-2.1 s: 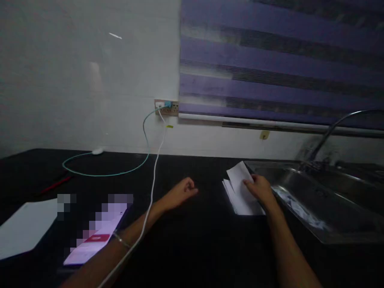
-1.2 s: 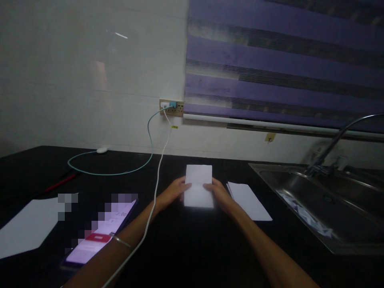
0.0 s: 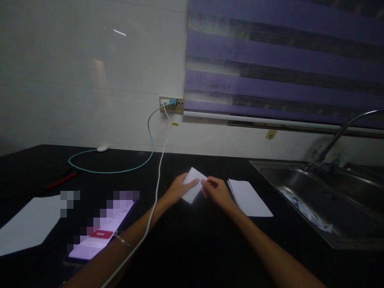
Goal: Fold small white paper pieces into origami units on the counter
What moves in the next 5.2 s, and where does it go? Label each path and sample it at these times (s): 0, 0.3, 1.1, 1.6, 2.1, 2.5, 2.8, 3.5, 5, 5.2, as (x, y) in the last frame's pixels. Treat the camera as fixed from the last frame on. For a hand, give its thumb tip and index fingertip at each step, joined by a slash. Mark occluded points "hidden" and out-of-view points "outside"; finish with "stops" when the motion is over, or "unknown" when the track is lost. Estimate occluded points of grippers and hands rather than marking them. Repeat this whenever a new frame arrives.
small white paper sheet: (194, 185) (193, 186) (194, 188) (195, 188) (196, 189) (196, 188) (196, 189) (204, 187) (201, 194) (201, 195)
left hand: (201, 180)/(197, 180) (199, 179)/(197, 184) (201, 183)/(198, 185) (201, 184)/(198, 186) (201, 184)/(199, 187) (202, 184)/(199, 186) (202, 184)/(199, 189) (200, 185)/(191, 206) (197, 178)/(195, 192) (195, 176)/(193, 194)
right hand: (201, 179)/(203, 188) (202, 179)/(203, 190) (205, 180)/(205, 191) (205, 179)/(205, 190) (206, 179)/(206, 189) (206, 178)/(206, 189) (207, 178)/(207, 188) (213, 176)/(209, 180) (208, 181)/(204, 185) (207, 181)/(203, 184)

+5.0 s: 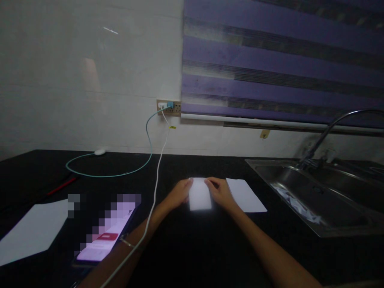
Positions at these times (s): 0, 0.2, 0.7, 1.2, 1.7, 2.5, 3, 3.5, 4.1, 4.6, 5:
small white paper sheet: (200, 194) (200, 194) (198, 190) (200, 191) (200, 190) (200, 185) (197, 184) (198, 187) (202, 187) (200, 186) (199, 189)
left hand: (195, 178)/(194, 192) (194, 176)/(192, 193) (196, 183)/(196, 186) (187, 170)/(196, 184) (204, 190)/(201, 199) (196, 184)/(197, 179) (193, 181)/(195, 175) (194, 182)/(197, 181) (197, 180)/(201, 191) (200, 185)/(197, 193) (199, 181)/(195, 194)
right hand: (206, 180)/(202, 184) (205, 180)/(202, 184) (207, 177)/(205, 185) (204, 184)/(200, 181) (206, 179)/(202, 177) (207, 175)/(203, 178) (205, 185)/(201, 173) (204, 184)/(201, 180) (207, 182)/(203, 181) (207, 177)/(202, 175) (201, 185)/(202, 183)

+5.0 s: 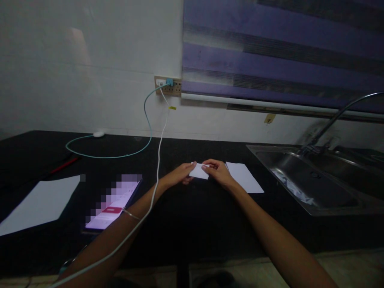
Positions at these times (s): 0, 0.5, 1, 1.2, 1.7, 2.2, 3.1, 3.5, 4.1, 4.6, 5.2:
small white paper sheet: (199, 171) (198, 173) (199, 176) (200, 177) (201, 172) (203, 177) (201, 167) (202, 169) (203, 163) stops
left hand: (199, 163)/(195, 176) (198, 164)/(196, 174) (199, 168)/(196, 178) (200, 169)/(197, 179) (203, 174)/(190, 185) (201, 168)/(192, 180) (198, 165)/(198, 169) (199, 168)/(198, 168) (200, 166)/(196, 165) (200, 166)/(198, 168) (202, 167)/(201, 177)
right hand: (202, 167)/(202, 166) (201, 168)/(201, 168) (199, 169)/(200, 170) (200, 169)/(200, 170) (202, 166)/(201, 167) (202, 168)/(201, 170) (197, 178)/(194, 164) (199, 172)/(198, 168) (202, 167)/(202, 167) (202, 164)/(204, 162) (202, 163)/(205, 161)

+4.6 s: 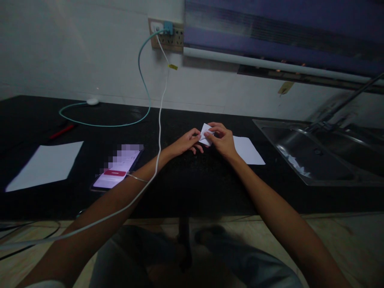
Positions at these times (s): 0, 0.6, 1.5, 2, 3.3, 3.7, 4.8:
left hand: (203, 136)/(201, 138) (205, 137)/(203, 148) (205, 136)/(199, 144) stops
right hand: (205, 134)/(207, 133) (205, 133)/(209, 131) (204, 133)/(208, 132) (202, 136)/(205, 134) (202, 140)/(203, 137) (201, 142)/(202, 139) (201, 136)/(199, 137)

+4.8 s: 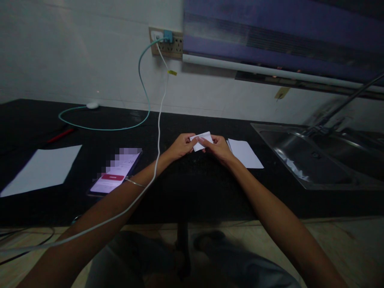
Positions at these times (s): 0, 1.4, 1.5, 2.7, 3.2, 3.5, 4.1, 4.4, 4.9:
small white paper sheet: (201, 142) (210, 142) (210, 143) (200, 144) (198, 147) stops
left hand: (203, 139)/(198, 146) (202, 145)/(205, 134) (202, 145)/(205, 139) (198, 137)/(195, 142) (196, 138)/(196, 142) (196, 140)/(196, 142) (194, 143)/(194, 145) (197, 136)/(196, 144) (201, 138)/(197, 145)
right hand: (200, 140)/(198, 141) (207, 135)/(204, 138) (206, 136)/(203, 139) (203, 139)/(202, 136) (202, 143)/(196, 140) (202, 144)/(195, 140) (199, 150)/(192, 149) stops

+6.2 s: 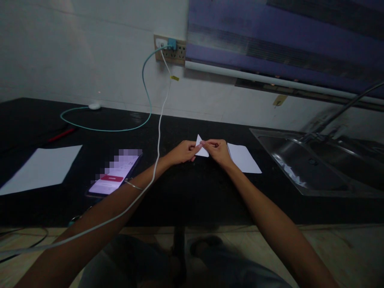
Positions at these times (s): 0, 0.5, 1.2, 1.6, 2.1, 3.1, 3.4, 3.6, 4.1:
small white paper sheet: (201, 147) (199, 146) (198, 150) (199, 146) (199, 147) (199, 151) (196, 153) stops
left hand: (203, 147)/(197, 156) (200, 144)/(194, 156) (197, 138)/(190, 149) (197, 136)/(193, 146) (197, 136)/(193, 146) (199, 144)/(195, 147) (199, 145)/(191, 149) (198, 144)/(192, 149) (200, 145)/(195, 150)
right hand: (201, 143)/(200, 147) (200, 146)/(200, 147) (198, 150)/(196, 144) (198, 151)/(196, 141) (198, 150)/(196, 143) (198, 148)/(196, 145) (197, 149)/(195, 147) (197, 149)/(196, 147) (200, 151)/(198, 147)

